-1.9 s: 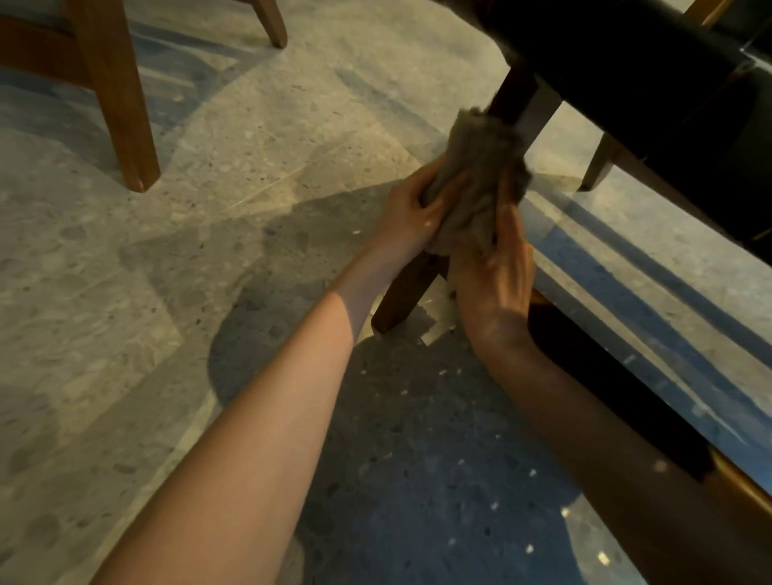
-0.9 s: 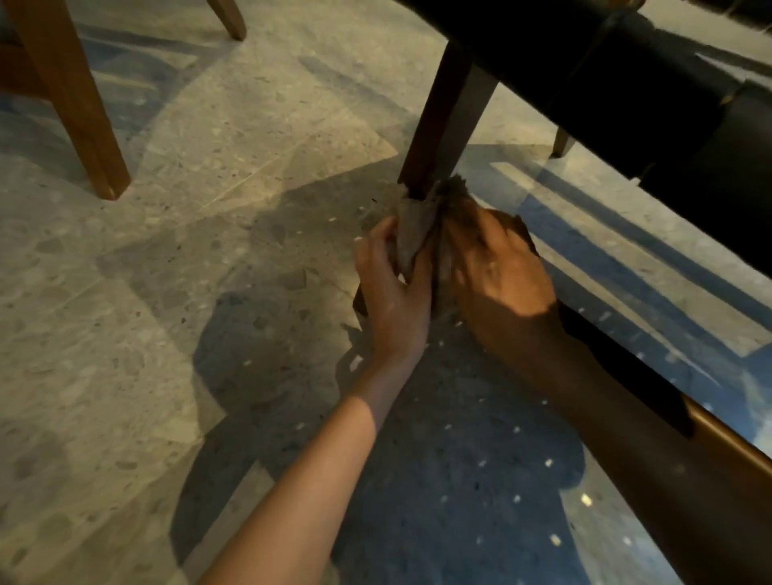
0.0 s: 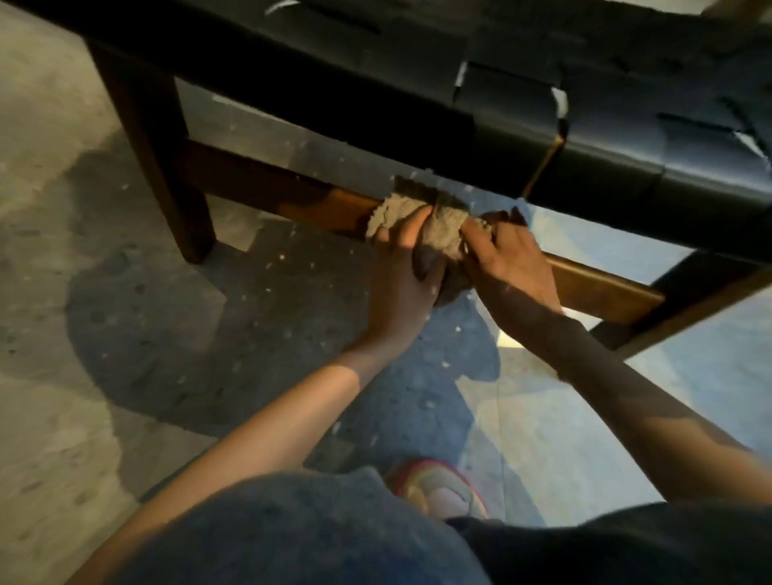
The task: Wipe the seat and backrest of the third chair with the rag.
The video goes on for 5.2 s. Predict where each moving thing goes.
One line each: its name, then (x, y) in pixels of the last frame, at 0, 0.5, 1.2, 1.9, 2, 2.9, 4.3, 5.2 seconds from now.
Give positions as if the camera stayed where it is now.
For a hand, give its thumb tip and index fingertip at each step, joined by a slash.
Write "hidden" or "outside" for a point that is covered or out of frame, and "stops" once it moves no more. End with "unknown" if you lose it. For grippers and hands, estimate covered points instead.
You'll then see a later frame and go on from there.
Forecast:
grey fluffy rag: (434, 232) (596, 292) (668, 331) (614, 356) (643, 355) (738, 292) (189, 312) hidden
left hand: (442, 256)/(421, 212) (601, 337)/(596, 262) (682, 352)/(681, 285) (623, 366)/(611, 343) (647, 364)/(636, 351) (727, 309)/(720, 298) (173, 305)/(177, 295) unknown
right hand: (467, 257)/(468, 225) (615, 326)/(634, 283) (710, 374)/(717, 352) (620, 391)/(611, 368) (642, 382)/(642, 364) (736, 313)/(736, 312) (189, 305)/(198, 282) unknown

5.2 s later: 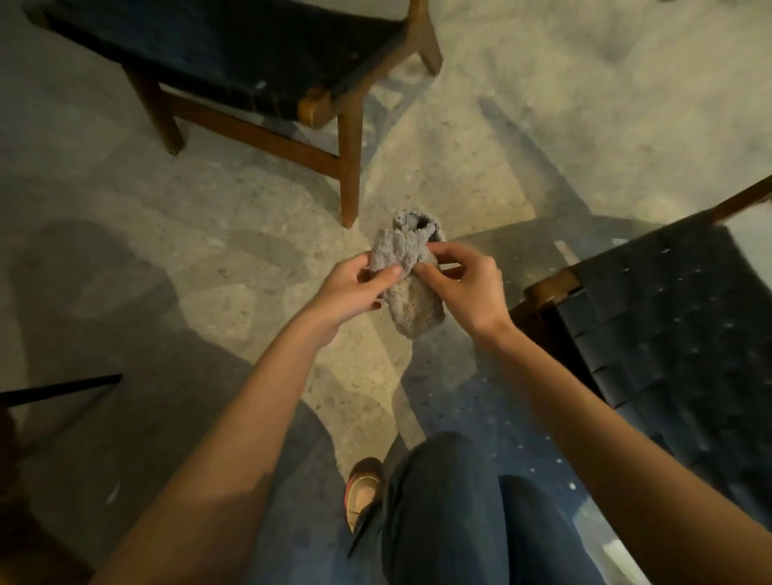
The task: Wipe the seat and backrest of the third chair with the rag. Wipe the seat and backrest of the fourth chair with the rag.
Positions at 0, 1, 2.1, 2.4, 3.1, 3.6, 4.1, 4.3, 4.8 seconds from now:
grey fluffy rag: (409, 271) outside outside outside outside outside outside outside hidden
left hand: (400, 265)/(401, 257) outside outside unknown

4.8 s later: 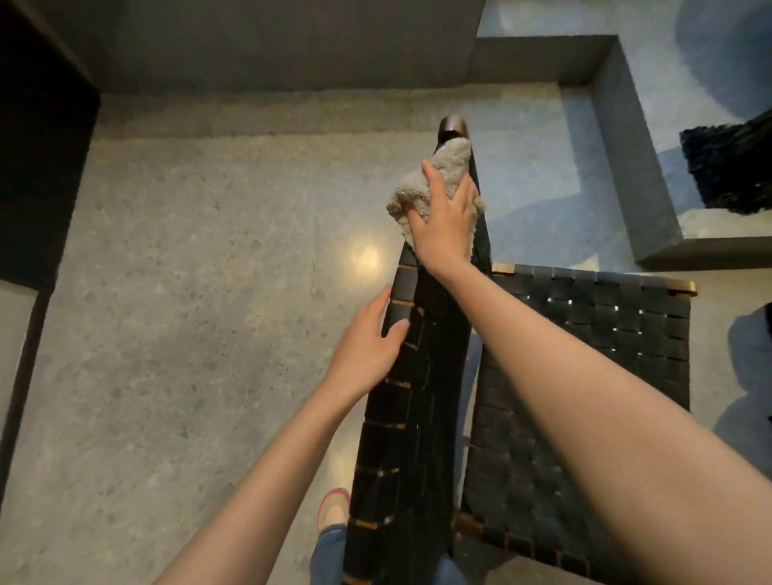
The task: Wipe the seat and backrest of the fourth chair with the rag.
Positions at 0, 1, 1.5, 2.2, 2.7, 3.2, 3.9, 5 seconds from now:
grey fluffy rag: (437, 191) (447, 147) (395, 379) outside outside (430, 540) (445, 485) (447, 440)
left hand: (406, 315)/(388, 275) (418, 280)/(401, 245) (331, 389)/(340, 355) (327, 549)/(348, 496) (378, 539)/(368, 468) (391, 546)/(373, 488) (393, 497)/(383, 445) (406, 432)/(403, 381)
right hand: (411, 208)/(429, 159) (449, 169)/(438, 140) (382, 391)/(371, 367) outside outside/(407, 576) (426, 530)/(431, 498) (447, 484)/(454, 469) (451, 436)/(455, 418)

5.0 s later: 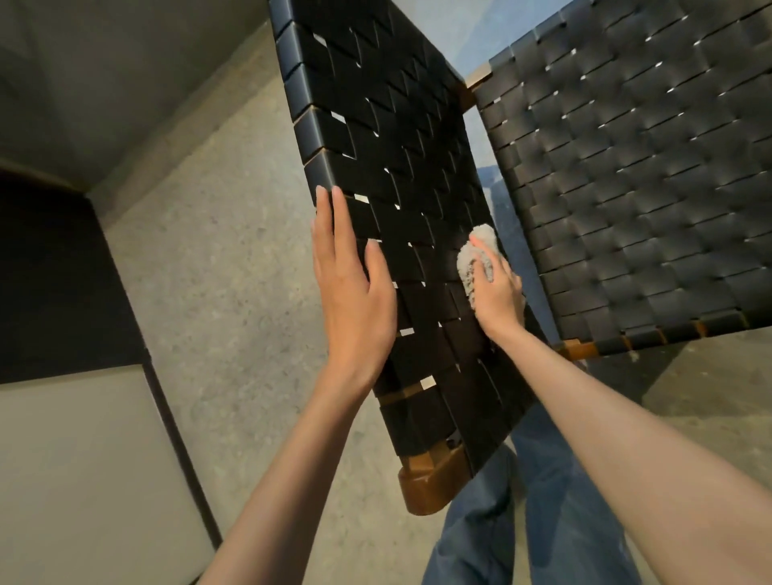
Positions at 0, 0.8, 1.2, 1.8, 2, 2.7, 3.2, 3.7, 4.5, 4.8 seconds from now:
grey fluffy rag: (480, 265) (473, 254) (447, 226) (462, 208) (481, 222) (417, 130) (416, 133) (379, 59) outside outside
left hand: (372, 241)/(332, 186) (352, 194)/(316, 151) (346, 188)/(314, 146) (343, 146)/(304, 97) (334, 133)/(295, 88) (319, 71)/(283, 28) (310, 55)/(280, 17) (304, 16)/outside outside outside
right hand: (479, 257)/(479, 241) (469, 245)/(468, 225) (435, 219)/(436, 199) (459, 192)/(458, 175) (477, 199)/(483, 207) (408, 122)/(409, 99) (406, 116)/(406, 99) (369, 52)/(370, 20) outside outside

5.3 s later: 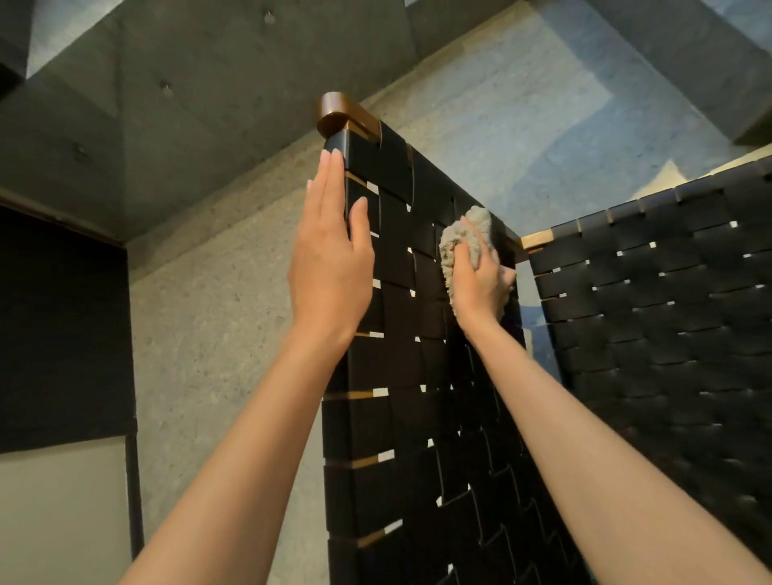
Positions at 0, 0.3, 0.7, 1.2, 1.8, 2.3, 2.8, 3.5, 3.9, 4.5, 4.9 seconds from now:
grey fluffy rag: (470, 253) (459, 349) (474, 537) outside outside outside outside (578, 562) (582, 538) (570, 482) (527, 378)
left hand: (357, 198)/(330, 146) (370, 297)/(331, 227) (396, 580)/(332, 501) outside outside outside outside outside outside (583, 556)/(572, 537) (577, 531)/(562, 504)
right hand: (460, 242)/(470, 232) (453, 339)/(460, 318) (463, 531)/(460, 485) outside outside outside outside outside/(546, 562) (581, 575)/(551, 528) (556, 500)/(549, 470) (521, 378)/(518, 340)

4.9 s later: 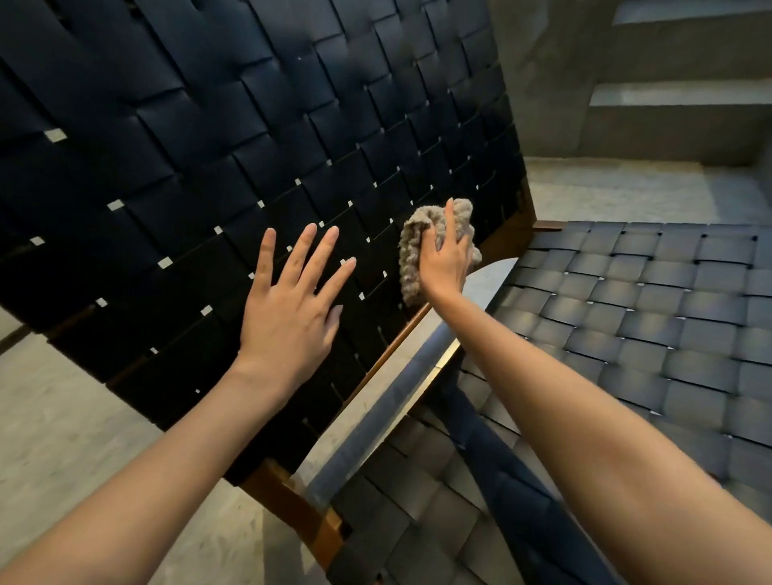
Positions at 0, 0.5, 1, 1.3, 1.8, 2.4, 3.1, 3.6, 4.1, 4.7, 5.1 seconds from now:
grey fluffy rag: (437, 245) (475, 211) (356, 289) (296, 342) (70, 388) outside outside (96, 370) (233, 503) (299, 566) outside
left hand: (350, 300)/(358, 245) (376, 269)/(386, 221) (310, 323)/(302, 256) (245, 401)/(233, 322) (81, 456)/(61, 414) outside outside (95, 364)/(85, 344) (232, 488)/(233, 455) (294, 561)/(281, 511) outside
right hand: (429, 225)/(453, 199) (479, 191)/(500, 176) (325, 281)/(336, 236) (260, 354)/(271, 297) (16, 416)/(2, 314) outside outside (93, 378)/(114, 339) (233, 519)/(237, 505) (297, 584)/(305, 568) outside

